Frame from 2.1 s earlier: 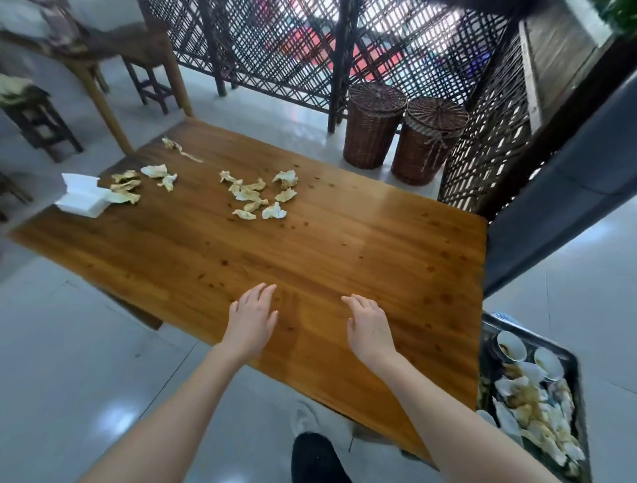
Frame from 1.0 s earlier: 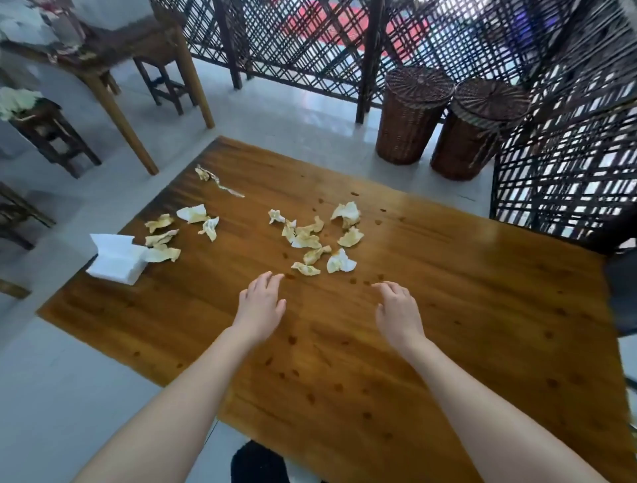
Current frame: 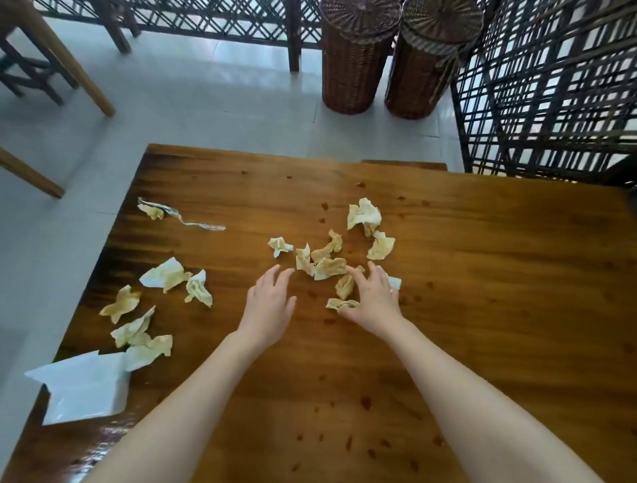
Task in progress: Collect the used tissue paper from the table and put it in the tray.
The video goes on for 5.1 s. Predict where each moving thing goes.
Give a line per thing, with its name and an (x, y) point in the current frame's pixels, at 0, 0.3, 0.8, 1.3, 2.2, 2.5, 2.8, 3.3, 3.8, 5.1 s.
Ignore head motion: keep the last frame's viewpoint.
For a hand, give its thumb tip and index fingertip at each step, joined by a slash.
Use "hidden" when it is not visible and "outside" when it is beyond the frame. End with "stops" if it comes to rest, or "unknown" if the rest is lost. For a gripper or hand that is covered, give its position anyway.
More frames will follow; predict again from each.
crumpled stained tissues: (350, 290) (354, 295) (371, 285) (402, 299) (403, 295) (465, 341) (548, 403) outside outside outside
crumpled brown-stained tissues: (321, 259) (321, 259) (329, 258) (337, 256) (330, 254) (396, 280) (498, 331) outside outside outside
left hand: (293, 291)/(289, 263) (299, 287)/(294, 263) (324, 272)/(316, 237) (326, 267)/(337, 253) (312, 266)/(326, 237) (372, 292)/(398, 263) (473, 340)/(506, 314) outside outside outside
right hand: (337, 308)/(348, 267) (359, 298)/(357, 282) (374, 283)/(368, 276) (401, 304)/(397, 292) (404, 298)/(399, 287) (466, 347)/(463, 330) (550, 407)/(554, 384) outside outside outside

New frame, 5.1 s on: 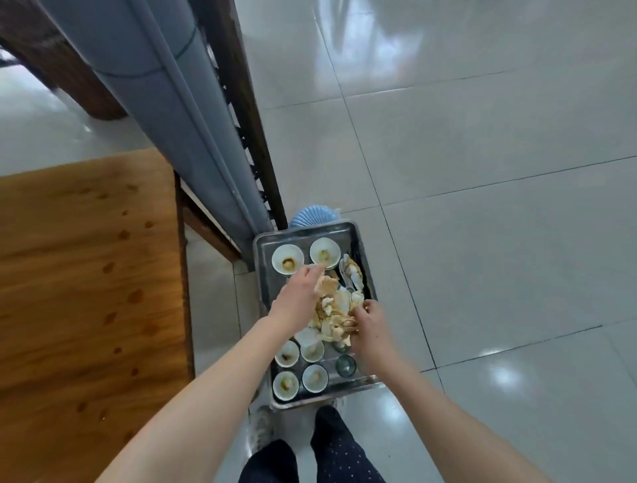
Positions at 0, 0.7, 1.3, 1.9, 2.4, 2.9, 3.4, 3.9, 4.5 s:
crumpled stained tissues: (347, 324) (327, 307) hidden hidden hidden hidden hidden hidden hidden
crumpled brown-stained tissues: (326, 287) (300, 288) hidden hidden hidden hidden hidden hidden hidden
left hand: (311, 292)/(325, 263) (272, 308)/(265, 270) (163, 365)/(152, 324) outside outside outside outside outside outside
right hand: (357, 334)/(349, 316) (337, 315)/(327, 287) (255, 350)/(242, 318) (57, 449)/(38, 415) outside outside outside outside outside

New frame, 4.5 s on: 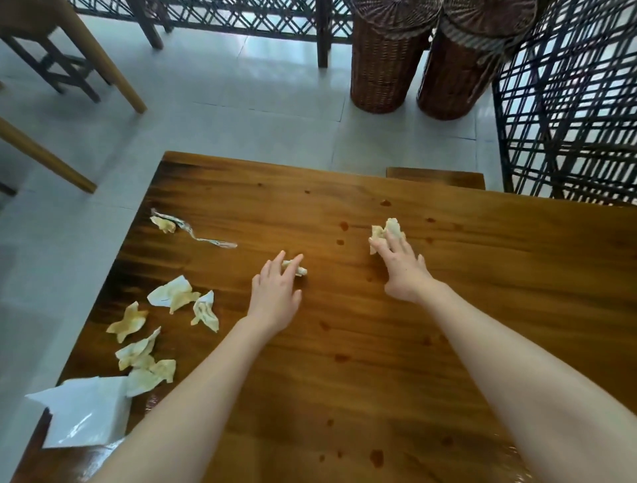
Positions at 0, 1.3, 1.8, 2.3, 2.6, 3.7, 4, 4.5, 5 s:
crumpled white and yellow tissues: (386, 235) (344, 307) (393, 337) (500, 421) outside outside outside outside outside
small crumpled white tissues: (296, 269) (225, 309) (270, 328) (387, 371) (468, 432) outside outside outside outside
left hand: (300, 283)/(299, 250) (228, 317)/(226, 290) (254, 330)/(268, 311) (357, 372)/(385, 351) (437, 421)/(468, 404) outside outside outside outside
right hand: (397, 283)/(371, 237) (347, 329)/(330, 315) (392, 362)/(378, 348) (491, 447)/(481, 433) outside outside outside outside outside

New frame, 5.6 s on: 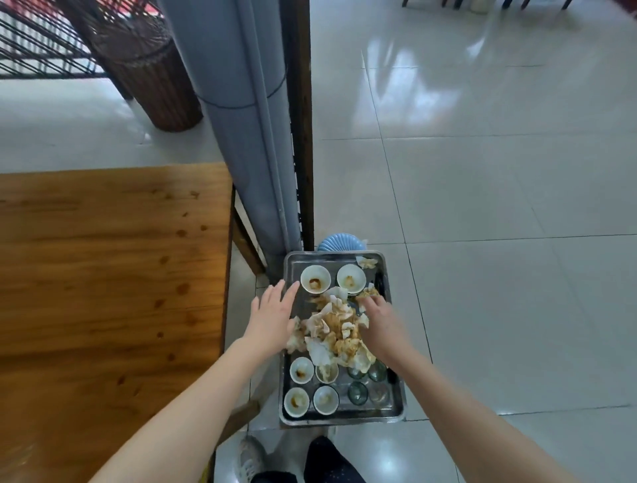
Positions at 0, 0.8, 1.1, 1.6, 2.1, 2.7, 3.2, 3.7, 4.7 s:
left hand: (291, 313)/(293, 276) (81, 403)/(72, 364) outside outside outside outside outside outside outside
right hand: (361, 322)/(357, 294) (188, 361)/(179, 327) (41, 407)/(34, 368) outside outside outside outside outside outside

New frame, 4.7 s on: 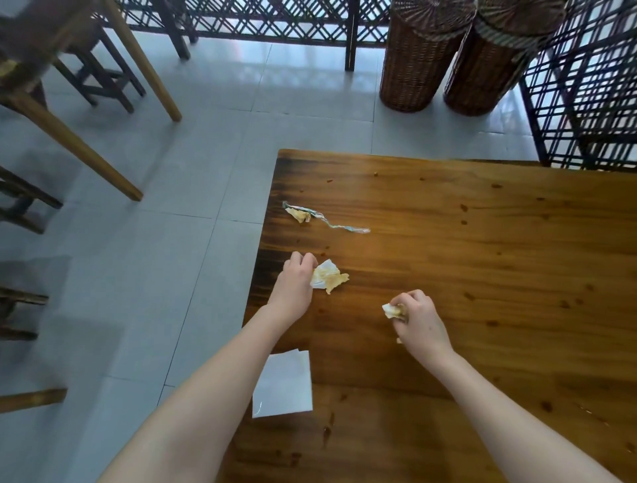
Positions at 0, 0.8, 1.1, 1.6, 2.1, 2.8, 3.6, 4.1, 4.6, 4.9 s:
crumpled yellowish tissues: (395, 312) (407, 310) (407, 299) (401, 296) (451, 340) outside outside outside outside outside
stained tissues with plastic wrapper strip: (326, 276) (320, 225) (321, 219) (350, 239) (403, 306) outside outside outside outside outside
left hand: (310, 277)/(316, 261) (311, 230)/(317, 213) (312, 225)/(322, 202) (337, 242)/(346, 217) (383, 310)/(399, 279) outside outside outside outside outside
right hand: (394, 316)/(391, 304) (410, 316)/(405, 302) (407, 303)/(404, 290) (404, 301)/(399, 289) (457, 345)/(449, 329) outside outside outside outside outside

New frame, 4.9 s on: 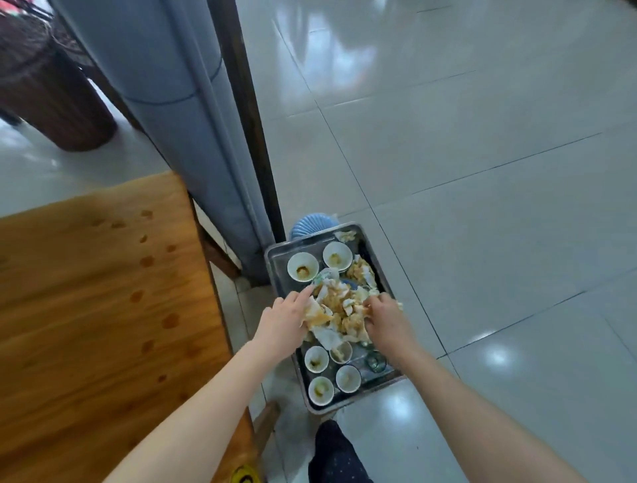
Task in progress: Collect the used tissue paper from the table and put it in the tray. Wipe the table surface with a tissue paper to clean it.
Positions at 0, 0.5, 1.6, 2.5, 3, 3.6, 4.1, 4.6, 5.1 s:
crumpled yellowish tissues: (363, 312) (367, 303) (308, 331) hidden hidden hidden hidden hidden hidden
stained tissues with plastic wrapper strip: (316, 310) (339, 285) (314, 306) hidden hidden hidden hidden hidden hidden
left hand: (302, 317)/(311, 279) (320, 298)/(333, 260) (238, 352)/(231, 312) outside outside outside outside outside outside
right hand: (370, 316)/(366, 307) (375, 307)/(368, 296) (313, 325)/(297, 304) outside outside outside outside outside outside

